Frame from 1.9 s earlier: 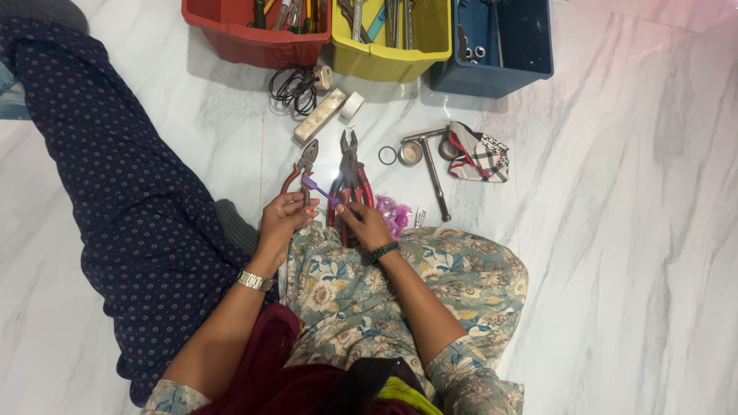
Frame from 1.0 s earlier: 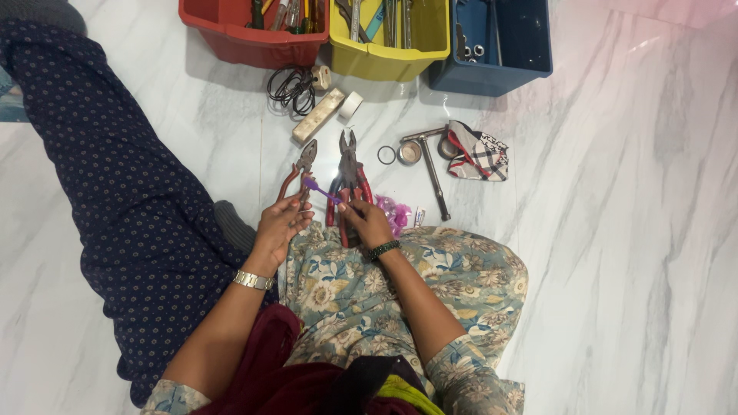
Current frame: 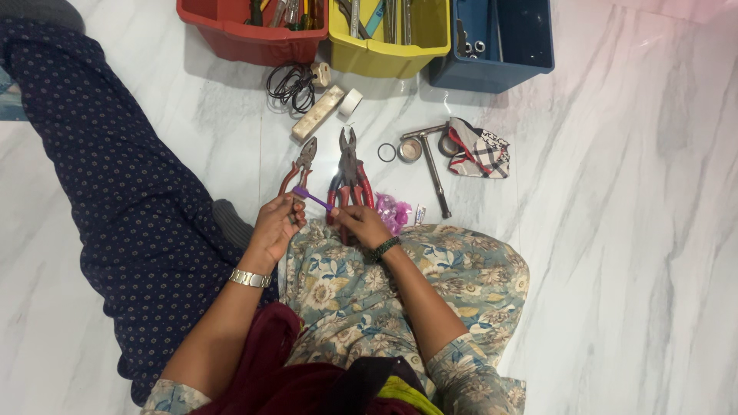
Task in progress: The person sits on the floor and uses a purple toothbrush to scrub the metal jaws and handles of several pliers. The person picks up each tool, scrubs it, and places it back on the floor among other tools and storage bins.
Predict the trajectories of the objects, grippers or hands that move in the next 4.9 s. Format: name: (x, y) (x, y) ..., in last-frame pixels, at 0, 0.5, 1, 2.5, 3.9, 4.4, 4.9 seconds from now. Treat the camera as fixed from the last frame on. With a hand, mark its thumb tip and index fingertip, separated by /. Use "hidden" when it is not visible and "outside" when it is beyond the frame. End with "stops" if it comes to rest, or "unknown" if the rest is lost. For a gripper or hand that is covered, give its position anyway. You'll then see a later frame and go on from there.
purple toothbrush: (316, 201) (337, 177) (339, 170) (348, 166) (384, 149) (418, 139) (439, 136)
pink plastic bag: (393, 212) (393, 212) (393, 212) (393, 212) (393, 212) (380, 193) (366, 171)
small thin metal bit: (292, 207) (313, 193) (302, 216) (338, 183) hidden hidden hidden
left hand: (293, 197)/(299, 198) (303, 202)/(316, 201) (305, 206)/(308, 200) (343, 192)/(341, 186) (316, 152)/(321, 147) (396, 220)/(401, 201) (365, 160)/(366, 157)
right hand: (335, 212)/(338, 226) (350, 191)/(352, 202) (351, 190)/(348, 207) (349, 189)/(343, 191) (375, 172)/(372, 176) (403, 163)/(399, 166) (421, 159)/(414, 162)

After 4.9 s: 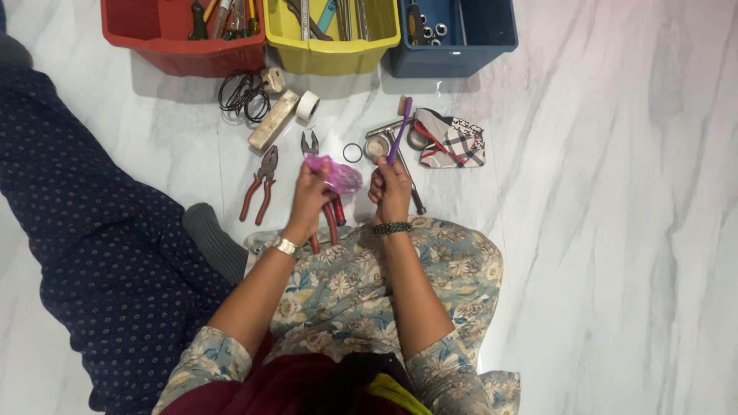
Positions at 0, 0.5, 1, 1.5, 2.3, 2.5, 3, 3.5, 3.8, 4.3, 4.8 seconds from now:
purple toothbrush: (399, 134) (309, 178) (320, 158) (349, 157) (339, 158) (338, 153) (339, 149) (339, 145) (372, 141) (356, 147) (405, 158)
pink plastic bag: (334, 175) (278, 167) (277, 180) (332, 109) (428, 16) (420, 16) (420, 8) outside outside stops
left hand: (327, 166)/(331, 161) (270, 158)/(271, 149) (257, 164)/(272, 164) (338, 102)/(332, 93) outside/(432, 1) outside unknown
right hand: (382, 160)/(376, 164) (326, 191)/(329, 201) (336, 173)/(339, 192) (356, 166)/(348, 182) (346, 165)/(337, 181) (345, 164)/(336, 179) (340, 167)/(328, 185) (348, 161)/(340, 174) (363, 162)/(357, 170) (348, 174)/(347, 171) (408, 187)/(417, 181)

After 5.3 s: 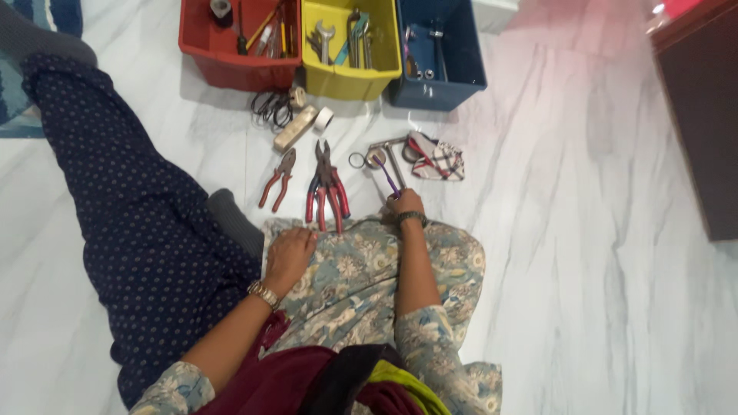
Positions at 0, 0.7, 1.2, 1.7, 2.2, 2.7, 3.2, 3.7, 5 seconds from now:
purple toothbrush: (386, 175) (462, 127) (362, 182) (350, 187) (339, 180) (343, 170) (346, 177) (344, 183) (323, 166)
large red-handled pliers: (326, 189) (326, 189) (326, 189) (326, 189) (326, 189) (320, 186) (324, 182) (314, 192) (284, 188)
left hand: (315, 236)/(309, 238) (317, 237)/(310, 241) (317, 237)/(301, 250) (318, 259)/(310, 261) (311, 257)/(305, 255) (327, 230)/(312, 232) (320, 214)/(321, 219) (319, 205)/(324, 212) (281, 218)/(289, 192)
right hand: (389, 198)/(394, 196) (436, 137)/(440, 137) (365, 201)/(369, 201) (354, 209)/(358, 210) (340, 194)/(342, 195) (342, 187)/(342, 192) (343, 189)/(344, 202) (331, 211)/(347, 209) (338, 186)/(336, 204)

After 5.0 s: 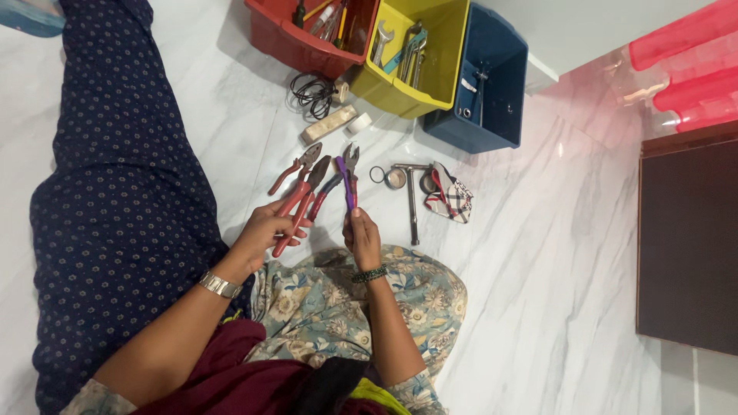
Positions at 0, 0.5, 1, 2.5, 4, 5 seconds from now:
purple toothbrush: (347, 184) (332, 199) (362, 185) (331, 203) (354, 189) (345, 196)
large red-handled pliers: (302, 196) (306, 191) (318, 197) (307, 195) (304, 200) (319, 202)
left hand: (291, 229)/(303, 200) (283, 227)/(304, 197) (292, 229)/(314, 203) (294, 210)/(303, 198) (292, 234)/(290, 221) (314, 241)/(305, 226)
right hand: (357, 210)/(348, 227) (347, 218)/(339, 230) (368, 207)/(356, 216) (350, 220)/(340, 231) (365, 208)/(360, 219) (316, 226)/(333, 226)

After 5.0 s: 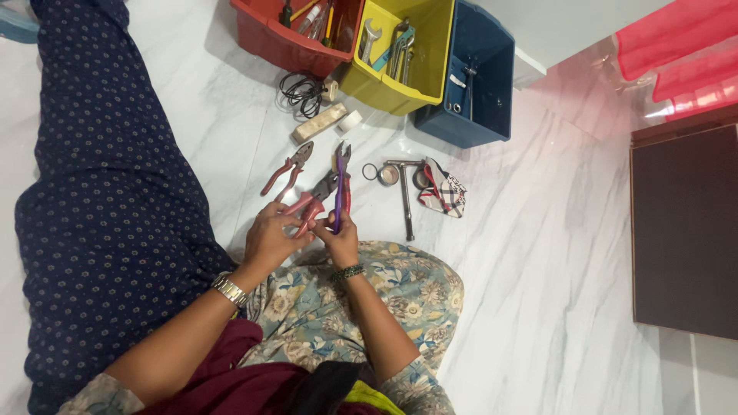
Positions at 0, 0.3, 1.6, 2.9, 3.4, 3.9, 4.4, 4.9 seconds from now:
purple toothbrush: (340, 194) (334, 199) (324, 187) (320, 195) (317, 201) (336, 187) (322, 198) (334, 184)
large red-handled pliers: (314, 201) (308, 204) (299, 189) (296, 204) (292, 202) (300, 209) (296, 208) (295, 200)
left hand: (310, 239)/(301, 225) (302, 220)/(297, 214) (285, 203)/(289, 214) (296, 223)/(299, 205) (288, 224)/(296, 205) (296, 235)/(290, 228) (296, 224)/(300, 217) (284, 221)/(299, 198)
right hand: (312, 224)/(329, 223) (308, 230)/(327, 225) (334, 210)/(325, 223) (336, 213)/(335, 221) (336, 216)/(330, 230) (347, 206)/(342, 221) (338, 212)/(335, 224) (346, 204)/(339, 220)

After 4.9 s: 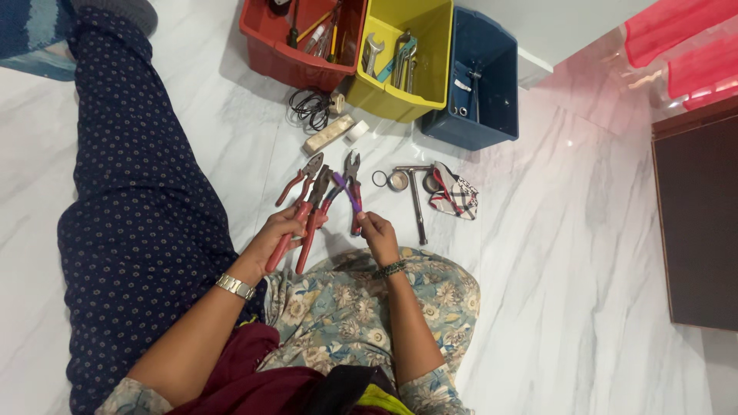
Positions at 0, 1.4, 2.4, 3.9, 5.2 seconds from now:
left hand: (301, 230)/(315, 208) (292, 213)/(300, 222) (287, 214)/(310, 211) (297, 233)/(303, 226) (295, 238)/(320, 219)

